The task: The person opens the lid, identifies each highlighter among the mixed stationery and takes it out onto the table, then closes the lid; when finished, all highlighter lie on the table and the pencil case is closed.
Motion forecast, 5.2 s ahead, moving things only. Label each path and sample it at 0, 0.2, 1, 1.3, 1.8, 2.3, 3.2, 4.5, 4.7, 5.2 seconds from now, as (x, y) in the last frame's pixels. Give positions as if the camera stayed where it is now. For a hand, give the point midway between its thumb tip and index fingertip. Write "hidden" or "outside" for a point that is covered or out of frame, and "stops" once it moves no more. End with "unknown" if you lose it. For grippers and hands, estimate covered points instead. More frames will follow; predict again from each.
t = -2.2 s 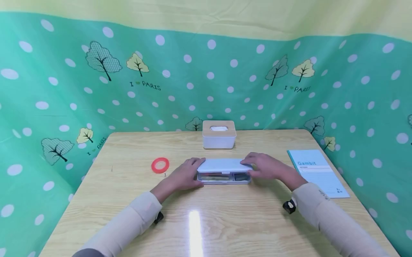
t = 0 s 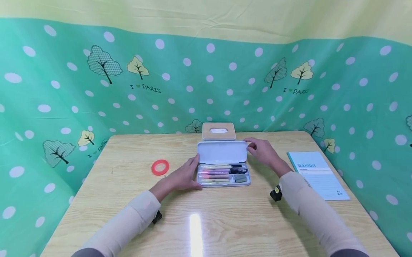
pale yellow highlighter: (216, 165) (216, 165) (216, 165) (216, 165) (216, 165) (217, 165) (235, 161) (263, 163) stops
right hand: (244, 144) (244, 144) (229, 164) (225, 167) (225, 169) (226, 168) (244, 164) (275, 165) stops

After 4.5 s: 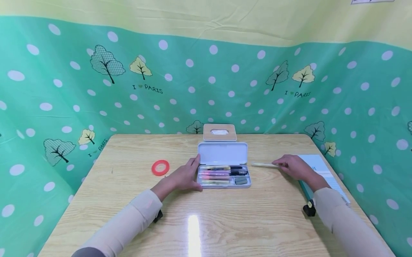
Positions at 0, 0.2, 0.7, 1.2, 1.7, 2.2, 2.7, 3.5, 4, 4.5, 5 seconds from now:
yellow-green highlighter: (216, 167) (216, 167) (216, 167) (216, 167) (216, 167) (216, 167) (216, 167) (215, 168) (219, 165) (230, 163) (246, 161)
right hand: (276, 167) (275, 167) (274, 167) (270, 162) (257, 159) (235, 163) (224, 167) (223, 169) (226, 166) (238, 164) (254, 163)

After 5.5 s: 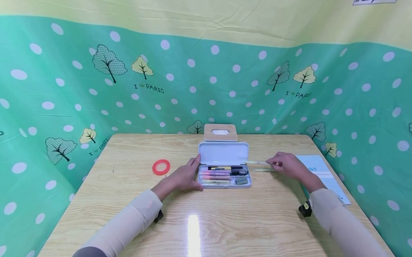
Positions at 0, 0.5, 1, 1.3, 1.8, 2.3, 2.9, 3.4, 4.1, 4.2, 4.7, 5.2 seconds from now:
yellow-green highlighter: (260, 163) (265, 166) (266, 166) (266, 167) stops
right hand: (268, 166) (276, 168) (276, 168) (276, 168) (275, 167) (263, 164) (243, 165) (229, 169) (223, 172) (223, 172) (224, 173) (232, 171)

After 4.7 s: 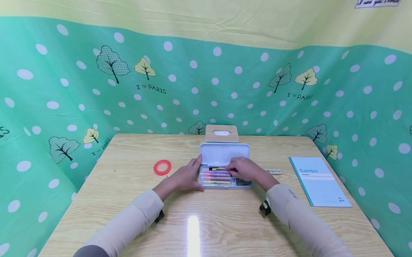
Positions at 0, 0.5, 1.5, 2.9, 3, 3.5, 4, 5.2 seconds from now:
purple highlighter: (218, 172) (223, 170) (251, 169) (270, 176) stops
right hand: (225, 173) (233, 171) (261, 172) (280, 178) (281, 178) (279, 175) (262, 170) (225, 174)

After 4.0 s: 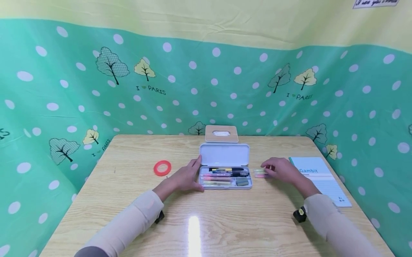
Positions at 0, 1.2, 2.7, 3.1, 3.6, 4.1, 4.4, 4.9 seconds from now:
pink highlighter: (216, 177) (216, 177) (224, 170) (235, 169) (249, 171) (265, 173) (268, 174) (271, 178)
right hand: (262, 170) (225, 174) (234, 173) (246, 171) (260, 174) (272, 176) (278, 178) (281, 180)

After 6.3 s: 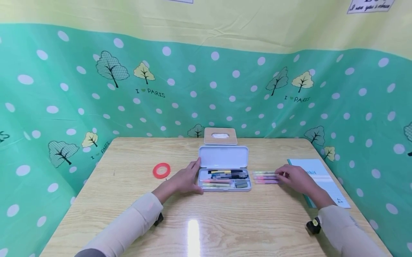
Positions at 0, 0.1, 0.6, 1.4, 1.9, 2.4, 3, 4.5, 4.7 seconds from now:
orange highlighter: (216, 181) (216, 181) (216, 181) (216, 181) (216, 181) (217, 180) (231, 173) (264, 169) (265, 169)
right hand: (275, 177) (272, 176) (251, 173) (224, 180) (223, 183) (225, 182) (240, 176) (274, 171) (274, 170)

